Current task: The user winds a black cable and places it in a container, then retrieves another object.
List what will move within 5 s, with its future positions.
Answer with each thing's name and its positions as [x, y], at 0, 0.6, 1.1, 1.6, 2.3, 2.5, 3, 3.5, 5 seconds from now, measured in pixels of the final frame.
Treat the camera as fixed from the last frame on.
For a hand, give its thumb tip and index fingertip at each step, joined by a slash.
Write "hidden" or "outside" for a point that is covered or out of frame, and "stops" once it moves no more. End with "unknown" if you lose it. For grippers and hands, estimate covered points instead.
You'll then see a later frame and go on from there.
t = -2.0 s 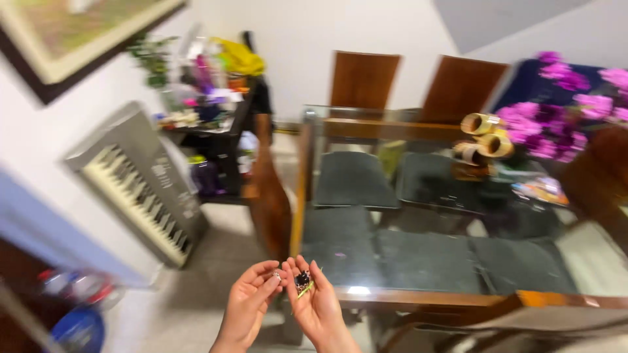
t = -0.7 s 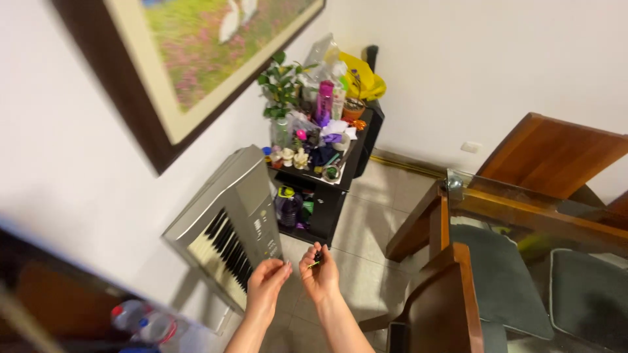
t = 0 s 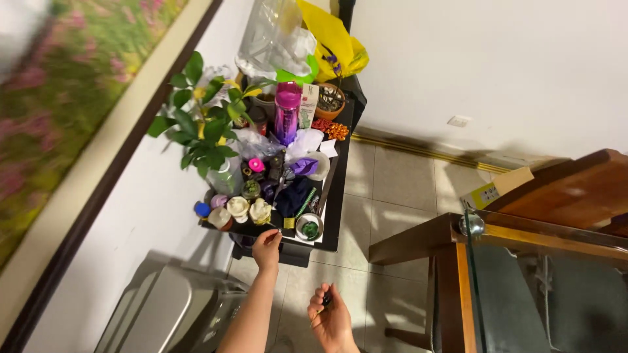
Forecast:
handful of dark scraps with a green stem: [326, 299] [317, 289] [313, 312] outside outside outside hidden hidden hidden
left hand: [280, 233]/[277, 229] [279, 227]/[271, 230] [265, 280]/[284, 277] outside outside unknown
right hand: [334, 285]/[325, 288] [326, 275]/[314, 277] [328, 298]/[309, 288] outside outside outside unknown

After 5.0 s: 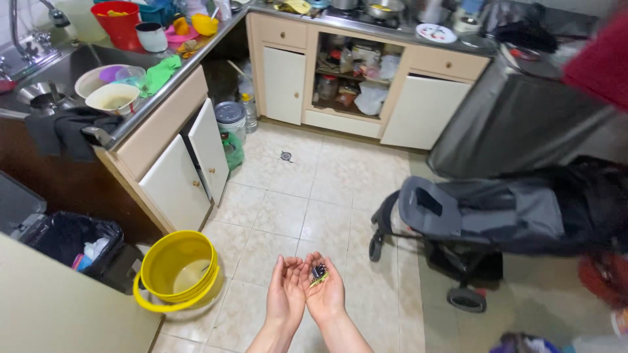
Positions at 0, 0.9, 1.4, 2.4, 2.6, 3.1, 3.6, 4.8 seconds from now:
handful of dark scraps with a green stem: [319, 273] [310, 102] [286, 69] [245, 90] [240, 95] [210, 87] hidden hidden
left hand: [278, 259]/[292, 260] [312, 101]/[307, 86] [289, 65]/[286, 60] [246, 87]/[244, 84] [242, 93]/[239, 90] [213, 84]/[208, 81] [195, 106]/[192, 104] [226, 92]/[227, 91]
right hand: [328, 259]/[317, 257] [317, 104]/[309, 96] [292, 68]/[283, 66] [247, 86]/[239, 86] [242, 92]/[234, 93] [211, 82]/[204, 85] [212, 101]/[209, 100] [227, 88]/[225, 90]

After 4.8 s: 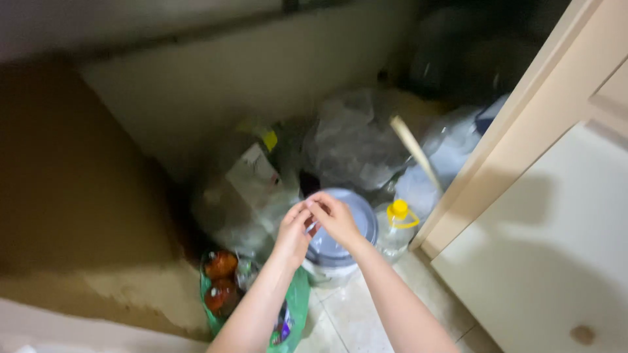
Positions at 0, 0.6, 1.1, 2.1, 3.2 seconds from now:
left hand: [310, 207]/[315, 204] [319, 287]/[327, 281] outside unknown
right hand: [311, 203]/[308, 203] [332, 280]/[327, 278] outside unknown

